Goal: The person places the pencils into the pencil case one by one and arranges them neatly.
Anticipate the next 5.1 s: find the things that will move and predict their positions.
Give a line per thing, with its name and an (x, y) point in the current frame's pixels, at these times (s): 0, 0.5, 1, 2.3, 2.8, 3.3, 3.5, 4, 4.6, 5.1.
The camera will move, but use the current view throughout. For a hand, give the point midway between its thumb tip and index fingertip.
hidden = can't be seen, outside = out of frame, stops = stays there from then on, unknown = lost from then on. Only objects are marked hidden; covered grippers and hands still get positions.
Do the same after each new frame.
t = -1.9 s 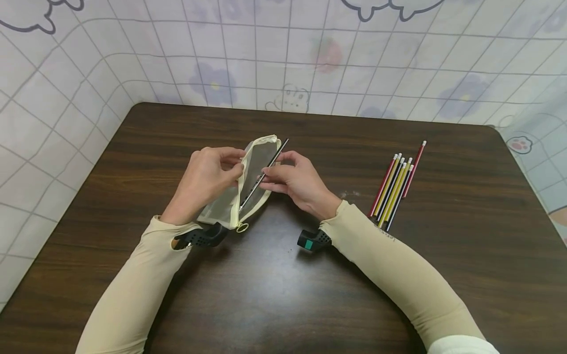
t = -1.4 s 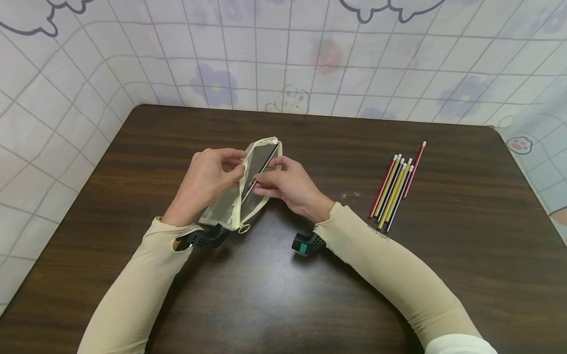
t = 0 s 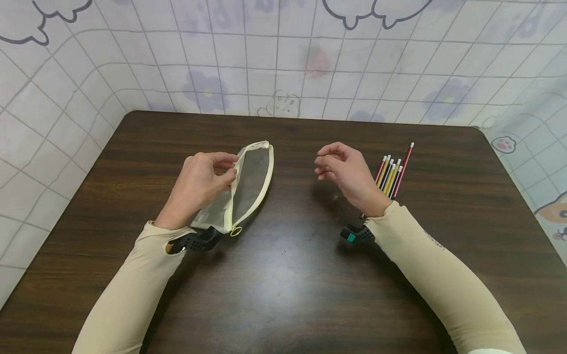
red striped pencil: (404, 170) (404, 170) (404, 170) (403, 169) (407, 179) (410, 186) (410, 185) (413, 186) (421, 167) (414, 170)
right hand: (316, 157) (357, 153) (391, 156) (403, 162) (407, 174) (405, 177) (406, 174) (410, 183) (417, 172) (406, 174)

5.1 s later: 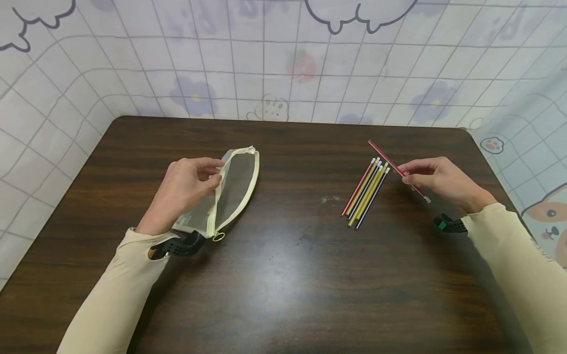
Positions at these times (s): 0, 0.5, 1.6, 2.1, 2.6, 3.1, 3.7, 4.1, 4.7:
red striped pencil: (400, 172) (375, 164) (306, 171) (274, 182) (258, 182) (245, 184) (242, 185) hidden hidden
right hand: (394, 176) (367, 169) (303, 174) (274, 183) (257, 184) (242, 190) (235, 195) (237, 190) (263, 184)

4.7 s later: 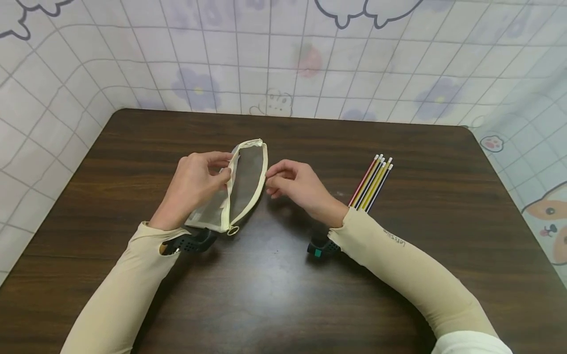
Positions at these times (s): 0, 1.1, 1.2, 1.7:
right hand: (268, 179) (342, 174) (348, 176) (360, 182)

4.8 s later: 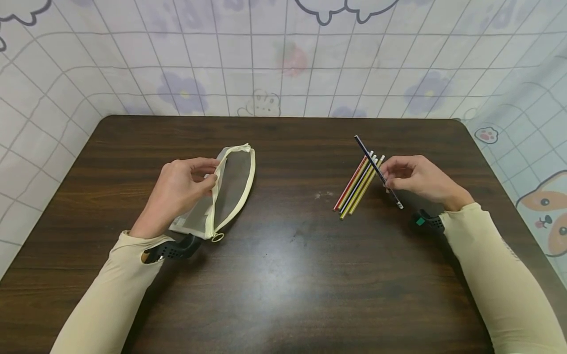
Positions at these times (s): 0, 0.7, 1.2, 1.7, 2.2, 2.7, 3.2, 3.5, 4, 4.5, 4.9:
blue striped pencil: (379, 172) (377, 167) (369, 172) (345, 175) (323, 166) (294, 163) (267, 169) (253, 173) (241, 178) stops
right hand: (378, 180) (372, 171) (363, 172) (339, 174) (320, 164) (294, 162) (267, 167) (255, 171) (241, 177) (234, 185) (233, 187)

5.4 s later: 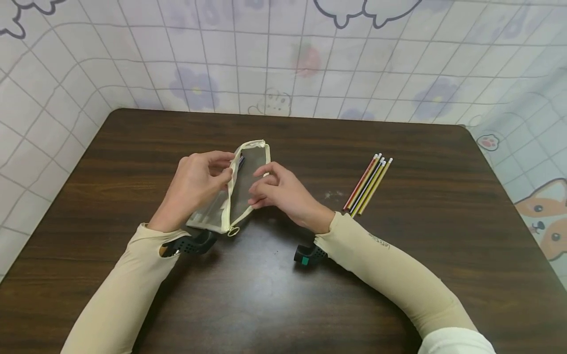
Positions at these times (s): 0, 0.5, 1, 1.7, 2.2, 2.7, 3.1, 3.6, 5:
yellow striped pencil: (376, 186) (376, 186) (376, 186) (376, 186) (387, 183) (389, 186) (393, 189) (398, 193) (410, 164)
right hand: (255, 181) (300, 167) (348, 166) (375, 180) (374, 183) (377, 184) (378, 187) (381, 195) (382, 170)

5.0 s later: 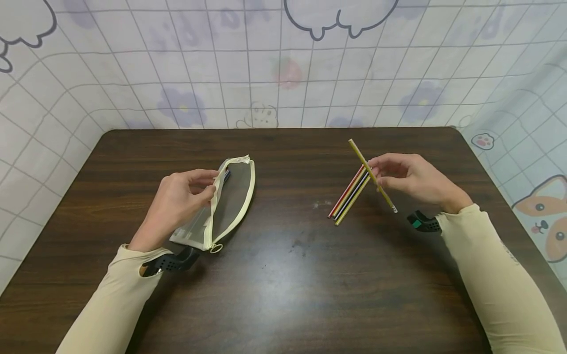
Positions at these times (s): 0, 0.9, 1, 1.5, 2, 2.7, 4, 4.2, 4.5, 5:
yellow striped pencil: (373, 176) (360, 174) (359, 172) (332, 173) (301, 176) (260, 186) (232, 193) (232, 193) (230, 193) (227, 192)
right hand: (368, 176) (356, 169) (354, 167) (330, 167) (305, 171) (267, 178) (236, 193) (235, 194) stops

